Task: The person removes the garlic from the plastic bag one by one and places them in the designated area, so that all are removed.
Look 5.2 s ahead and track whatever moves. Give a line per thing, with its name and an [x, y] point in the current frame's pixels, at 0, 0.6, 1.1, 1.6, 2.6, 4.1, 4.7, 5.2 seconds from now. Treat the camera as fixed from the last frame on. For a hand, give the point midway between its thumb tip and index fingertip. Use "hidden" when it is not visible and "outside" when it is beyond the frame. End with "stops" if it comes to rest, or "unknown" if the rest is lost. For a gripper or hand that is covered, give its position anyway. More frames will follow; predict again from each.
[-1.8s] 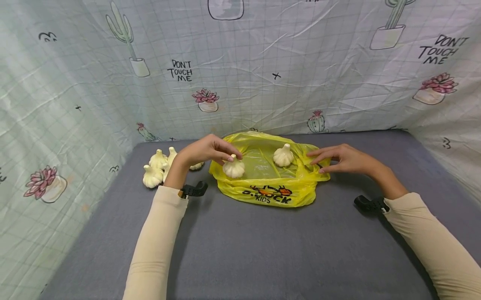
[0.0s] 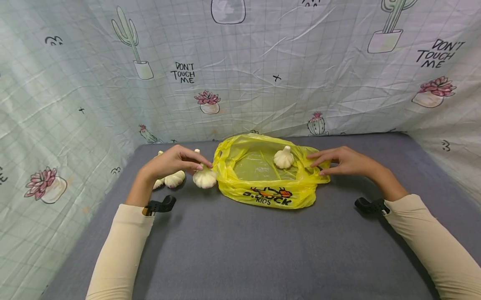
white garlic bulb: [204, 178] [196, 177] stops
left hand: [204, 169] [194, 168] [193, 168] [194, 169] [194, 170] [198, 164] [227, 156] [260, 151]

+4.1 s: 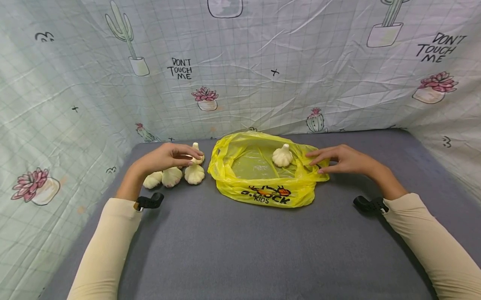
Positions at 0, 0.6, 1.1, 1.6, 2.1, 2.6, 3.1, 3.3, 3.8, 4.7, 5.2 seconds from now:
white garlic bulb: [282, 157] [282, 157] [282, 157] [282, 157] [282, 157] [281, 157] [281, 158] [281, 158] [277, 156] [250, 161] [230, 164]
left hand: [195, 162] [225, 154] [258, 148] [281, 145] [289, 149] [291, 148] [291, 149] [290, 150] [284, 149] [253, 153] [234, 156]

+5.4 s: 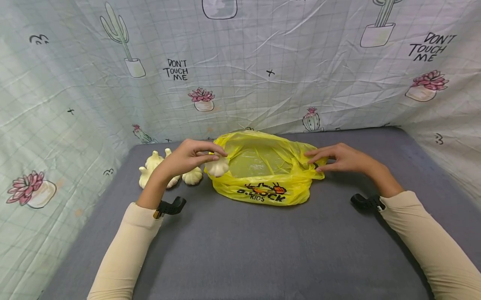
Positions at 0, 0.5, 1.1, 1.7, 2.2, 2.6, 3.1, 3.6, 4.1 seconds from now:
white garlic bulb: [216, 167] [194, 172] [183, 176] [162, 185] [151, 189] [148, 189] [141, 192] [134, 196] [131, 197]
left hand: [221, 158] [195, 163] [183, 169] [163, 176] [150, 180] [146, 182] [138, 182] [129, 185] [127, 187]

